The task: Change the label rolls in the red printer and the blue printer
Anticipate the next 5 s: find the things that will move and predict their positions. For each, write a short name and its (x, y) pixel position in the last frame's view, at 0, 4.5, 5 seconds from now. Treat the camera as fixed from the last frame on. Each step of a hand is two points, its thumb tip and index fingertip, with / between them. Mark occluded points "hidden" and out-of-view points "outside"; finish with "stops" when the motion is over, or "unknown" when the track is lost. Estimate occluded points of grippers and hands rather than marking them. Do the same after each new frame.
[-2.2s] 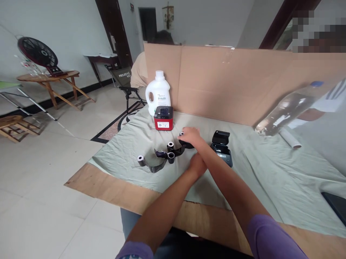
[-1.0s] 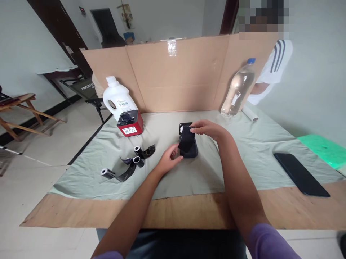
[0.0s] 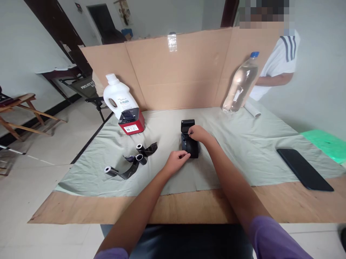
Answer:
red label printer with black lid: (131, 122) (135, 123) (182, 131)
left hand: (190, 154)/(186, 161) (125, 121)/(125, 114) (172, 137)/(167, 123)
right hand: (192, 136)/(188, 135) (137, 134)/(141, 118) (180, 147)/(193, 123)

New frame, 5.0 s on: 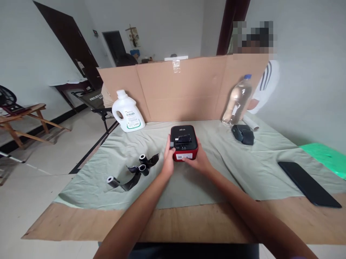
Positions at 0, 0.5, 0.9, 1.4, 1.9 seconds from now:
left hand: (174, 148)/(170, 134) (180, 153)/(177, 141) (180, 153)/(175, 141) (180, 156)/(176, 144) unknown
right hand: (183, 158)/(194, 135) (186, 162)/(198, 141) stops

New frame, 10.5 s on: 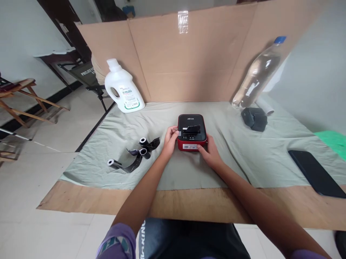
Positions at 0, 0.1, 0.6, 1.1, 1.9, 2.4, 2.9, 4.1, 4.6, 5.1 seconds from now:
narrow black label roll: hidden hidden hidden (191, 127) (188, 126) (163, 116) (146, 130) stops
black label roll with long tail: (114, 164) (114, 164) (114, 164) (114, 164) (114, 164) (114, 164) (114, 164) (147, 132) (175, 120) (188, 116)
left hand: (178, 131)/(177, 130) (180, 131)/(178, 128) (180, 133)/(179, 124) (179, 131)/(178, 125) (179, 130)/(178, 124) (179, 130)/(179, 125) (178, 128)/(178, 121) unknown
right hand: (197, 145)/(202, 133) (197, 145)/(202, 132) (195, 145)/(203, 127) (206, 128)/(202, 118) (190, 132)/(188, 132) (168, 115)/(164, 111) (149, 128)/(148, 125) (150, 135)/(154, 129) (182, 119)/(185, 114) (193, 116)/(198, 113)

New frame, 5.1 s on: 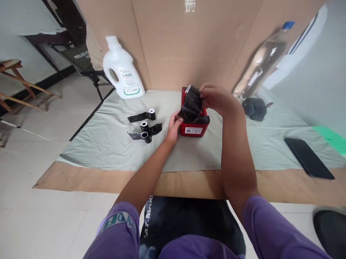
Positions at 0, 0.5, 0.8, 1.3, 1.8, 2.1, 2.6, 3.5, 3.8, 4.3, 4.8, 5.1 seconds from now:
red label printer with black lid: hidden (195, 117) (195, 117) (195, 117) (195, 116) (195, 119) (195, 119) (195, 119) (169, 88) (136, 101) stops
black label roll with long tail: (193, 99) (193, 119) (194, 119) (194, 118) (194, 118) (194, 119) hidden hidden hidden hidden hidden hidden
right hand: (199, 98)/(204, 94) (200, 113)/(200, 109) (198, 114)/(194, 110) (197, 113)/(193, 112) (205, 91)/(207, 90) (208, 95)/(206, 95) (206, 112)/(204, 102) (198, 133)/(200, 115) (167, 104)/(173, 83) (135, 108)/(138, 98) (195, 109)/(195, 103) (249, 107)/(262, 102)

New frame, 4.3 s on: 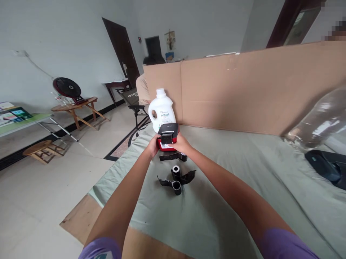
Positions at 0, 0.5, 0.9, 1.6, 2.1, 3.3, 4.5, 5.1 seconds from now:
dark blue label printer: (327, 166) (327, 166) (338, 172) (250, 185) (243, 187) (244, 193) (246, 192) (243, 186)
left hand: (161, 137)/(165, 136) (145, 154)/(147, 144) (239, 230)/(251, 220) outside/(271, 231) outside/(287, 254) (241, 211)/(232, 179) (239, 199)/(229, 174) (238, 197)/(233, 175)
right hand: (168, 146)/(172, 136) (239, 160)/(237, 151) (322, 165)/outside (241, 180)/(252, 168) (244, 174)/(246, 162) (262, 176)/(246, 171) (277, 182)/(259, 178) (257, 175)/(246, 169)

